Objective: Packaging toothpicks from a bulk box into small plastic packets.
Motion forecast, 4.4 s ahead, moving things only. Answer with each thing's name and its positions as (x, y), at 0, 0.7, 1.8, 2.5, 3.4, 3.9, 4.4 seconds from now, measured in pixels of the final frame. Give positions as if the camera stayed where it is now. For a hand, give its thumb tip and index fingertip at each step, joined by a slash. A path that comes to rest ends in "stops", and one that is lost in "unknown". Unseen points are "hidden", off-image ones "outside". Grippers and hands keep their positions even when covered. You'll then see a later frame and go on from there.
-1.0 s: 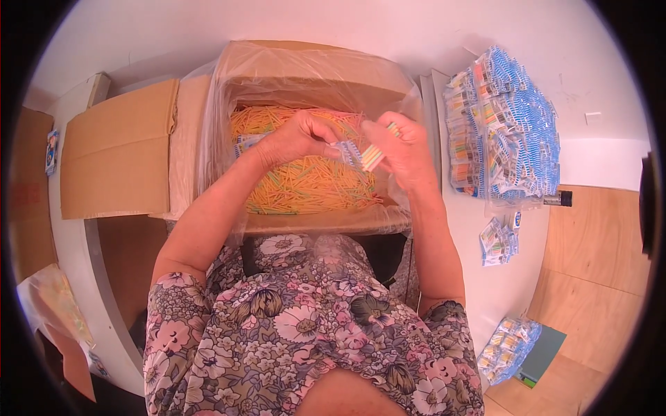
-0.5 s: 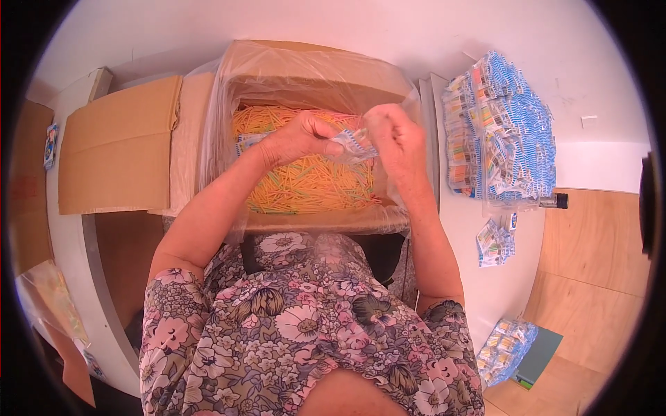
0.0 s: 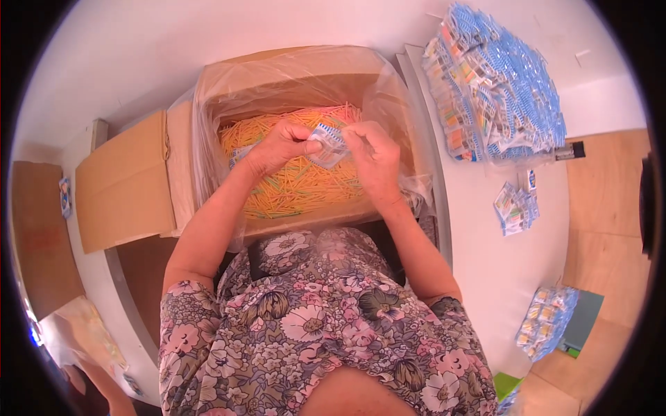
small blue-and-clear plastic packet: (328, 147) (350, 166) (507, 210) stops
small blue-and-clear plastic packet: hidden hidden (288, 138) (292, 95) stops
left hand: (320, 147)/(329, 143) (291, 143)/(288, 149) (280, 133)/(282, 130) (281, 95)/(271, 108) (281, 97)/(275, 105) (281, 95)/(279, 100) (280, 95)/(280, 100)
right hand: (346, 138)/(353, 126) (374, 169)/(375, 156) (314, 131)/(320, 124) (341, 128)/(336, 118) (336, 125)/(337, 117) (319, 108)/(319, 111) (314, 109)/(315, 112)

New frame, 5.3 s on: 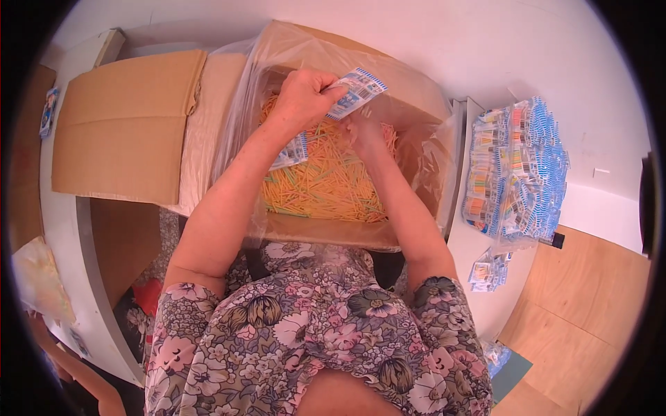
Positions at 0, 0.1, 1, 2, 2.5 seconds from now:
small blue-and-clear plastic packet: (356, 93) (350, 91) (360, 177) (368, 172) (361, 173)
bunch of colored toothpicks: hidden hidden (401, 140) (374, 134) (368, 139)
left hand: (338, 91)/(336, 95) (339, 89)/(338, 94) (357, 173)/(361, 172) (367, 163)/(372, 159) (360, 166)/(357, 165)
right hand: (345, 109)/(341, 112) (348, 103)/(346, 107) (390, 122)/(372, 120) (402, 148)/(399, 151) (374, 124)/(380, 134)

